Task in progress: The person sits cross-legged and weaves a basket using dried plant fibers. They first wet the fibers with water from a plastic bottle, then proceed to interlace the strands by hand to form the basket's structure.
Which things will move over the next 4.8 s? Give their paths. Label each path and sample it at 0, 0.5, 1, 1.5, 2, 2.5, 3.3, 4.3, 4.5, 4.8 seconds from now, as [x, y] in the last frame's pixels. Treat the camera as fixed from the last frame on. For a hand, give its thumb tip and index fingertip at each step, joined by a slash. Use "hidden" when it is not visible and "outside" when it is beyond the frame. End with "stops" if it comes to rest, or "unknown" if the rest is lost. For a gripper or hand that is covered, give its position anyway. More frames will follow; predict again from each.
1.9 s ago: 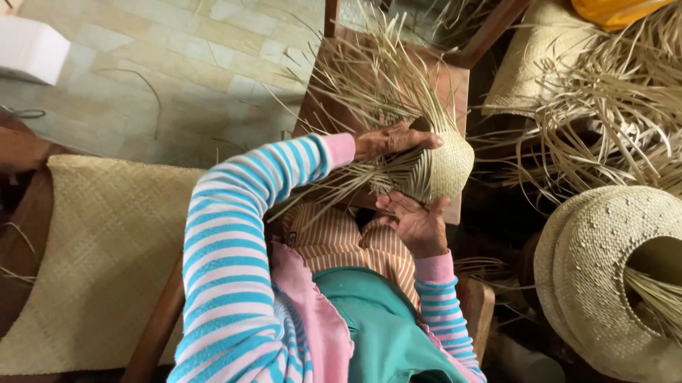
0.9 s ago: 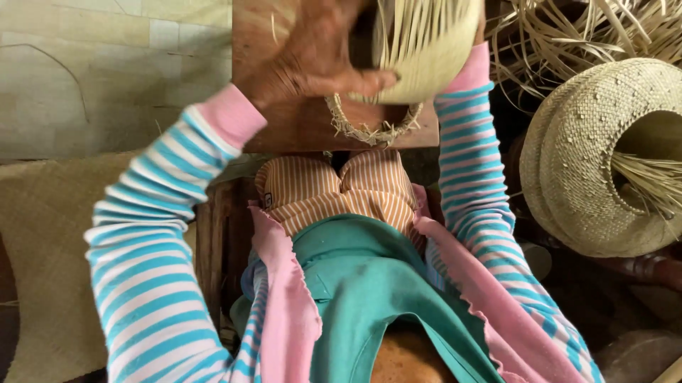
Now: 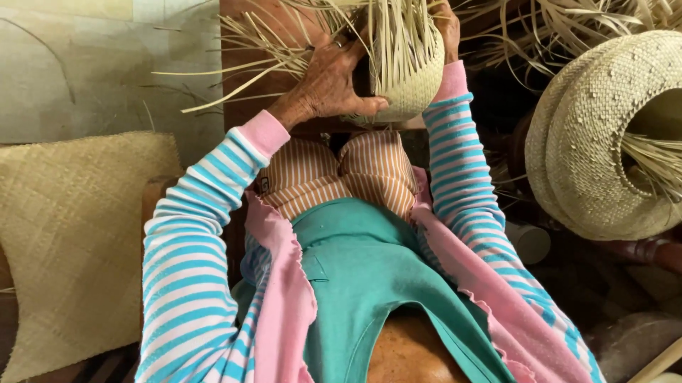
partly woven straw basket on a wooden mold: [396, 66] [401, 80] [393, 80] [393, 80] [392, 80] [388, 78] [383, 80] stops
left hand: [384, 107]/[377, 23] [387, 122]/[363, 61] [361, 102]/[360, 104] [371, 110]/[358, 114] [381, 108]/[370, 56] [376, 107]/[381, 66] [375, 112]/[372, 97] [379, 108]/[377, 103] [381, 110]/[382, 98] [380, 109]/[378, 104]
right hand: [429, 26]/[405, 45] [458, 26]/[443, 28] [431, 88]/[425, 75] [428, 91]/[424, 79] [425, 90]/[423, 76] [402, 100]/[418, 59] [383, 109]/[395, 85] [376, 129]/[372, 125] [381, 121]/[377, 118] [380, 115]/[381, 111]

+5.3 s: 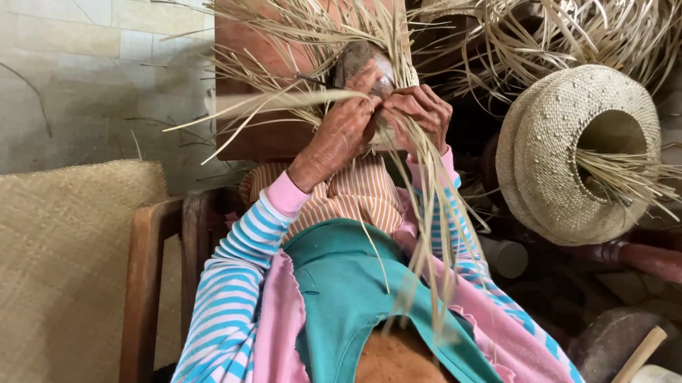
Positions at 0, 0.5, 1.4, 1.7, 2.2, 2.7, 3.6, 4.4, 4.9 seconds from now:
left hand: [370, 107]/[379, 90] [378, 112]/[376, 103] [382, 104]/[386, 108] [367, 113]/[391, 97] [376, 104]/[393, 94] [396, 104]/[398, 88] [405, 98]/[352, 40] [394, 97]/[394, 64] [395, 103]/[393, 71]
right hand: [384, 106]/[387, 103] [391, 111]/[389, 111] [417, 114]/[419, 120] [402, 101]/[402, 104] [407, 90]/[406, 90] [405, 89]/[409, 92] [465, 159]/[447, 160] [409, 102]/[418, 82] [399, 87]/[398, 73]

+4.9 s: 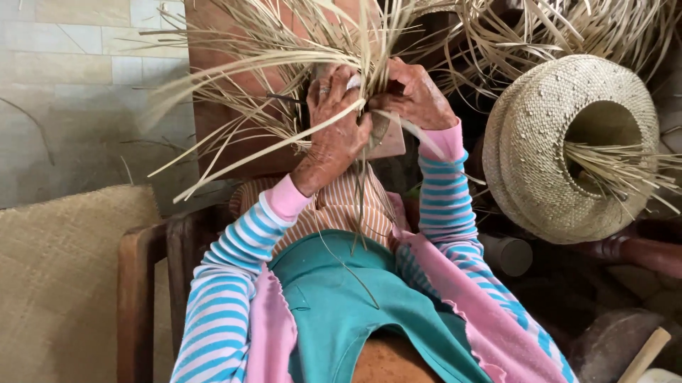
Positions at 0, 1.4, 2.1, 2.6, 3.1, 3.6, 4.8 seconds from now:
left hand: [368, 115]/[362, 84] [377, 94]/[374, 82] [379, 99]/[375, 87] [392, 90]/[377, 77] unknown
right hand: [364, 103]/[362, 89] [385, 106]/[385, 109] [411, 90]/[390, 91] [426, 102]/[417, 101] [429, 147]/[384, 172] [399, 94]/[397, 91] [387, 97]/[390, 96]

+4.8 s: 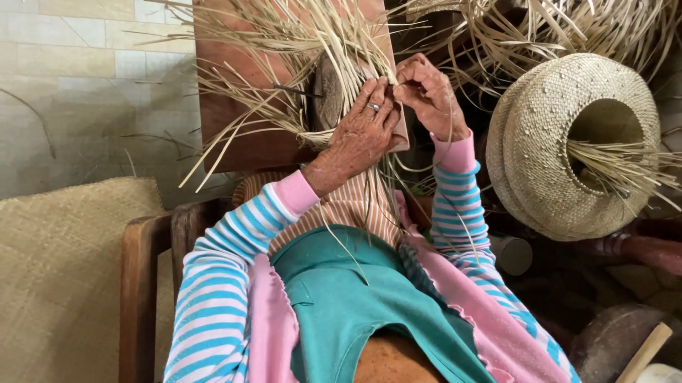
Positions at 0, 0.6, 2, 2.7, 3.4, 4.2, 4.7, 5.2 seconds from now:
partly woven straw basket on a wooden mold: [354, 94] [350, 102] [351, 100] [349, 101] [331, 106] stops
left hand: [408, 141]/[396, 105] [344, 118]/[342, 112] [331, 124]/[329, 125] [329, 124]/[329, 95] [324, 130]/[323, 112] [327, 126]/[325, 122] [327, 130]/[324, 117] [325, 128]/[329, 121]
right hand: [393, 89]/[396, 87] [381, 138]/[378, 135] [349, 173]/[343, 175] [355, 143]/[354, 124] [316, 81]/[325, 86] [369, 105]/[369, 101] [358, 122]/[355, 107] [326, 127]/[331, 113]

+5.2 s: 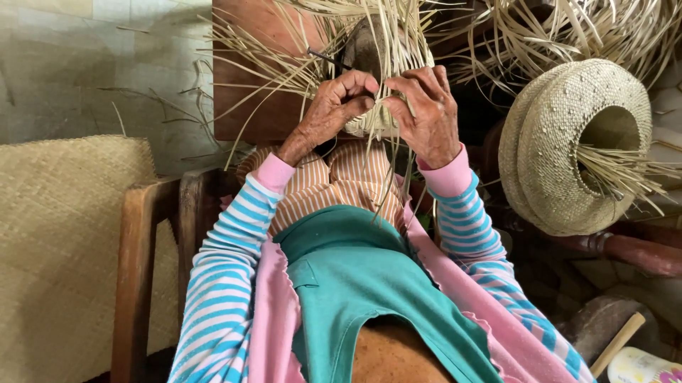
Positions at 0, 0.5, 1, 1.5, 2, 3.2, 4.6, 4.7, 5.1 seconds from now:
partly woven straw basket on a wooden mold: [386, 77] [385, 73] [388, 72] [395, 72] [397, 80] [396, 85] [399, 76] [401, 79] [405, 81]
left hand: [373, 100]/[378, 93] [378, 98]/[376, 97] [369, 97]/[373, 92] [381, 94]/[374, 88] [382, 93]/[382, 74] [386, 103]/[386, 75] [386, 94]/[385, 86] [383, 95]/[388, 83] [388, 97]/[391, 87]
right hand: [385, 98]/[389, 84] [380, 79]/[380, 88] [381, 109]/[386, 125] [465, 93]/[473, 72] [397, 97]/[384, 100] [383, 107]/[387, 102] [436, 82]/[433, 93] [403, 127]/[397, 106] [407, 107]/[404, 108]

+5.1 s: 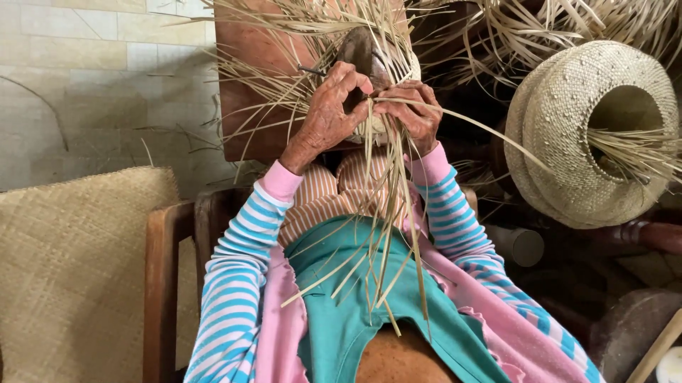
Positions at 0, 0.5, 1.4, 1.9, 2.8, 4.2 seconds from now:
left hand: [365, 101]/[366, 91] [367, 94]/[373, 96] [380, 98]/[373, 86] [389, 101]/[382, 83] [388, 88]/[387, 78] [389, 75]/[390, 82]
right hand: [375, 106]/[375, 108] [374, 108]/[375, 108] [381, 93]/[387, 95] [390, 90]/[395, 91] [388, 97]/[395, 96] [397, 84]/[399, 83]

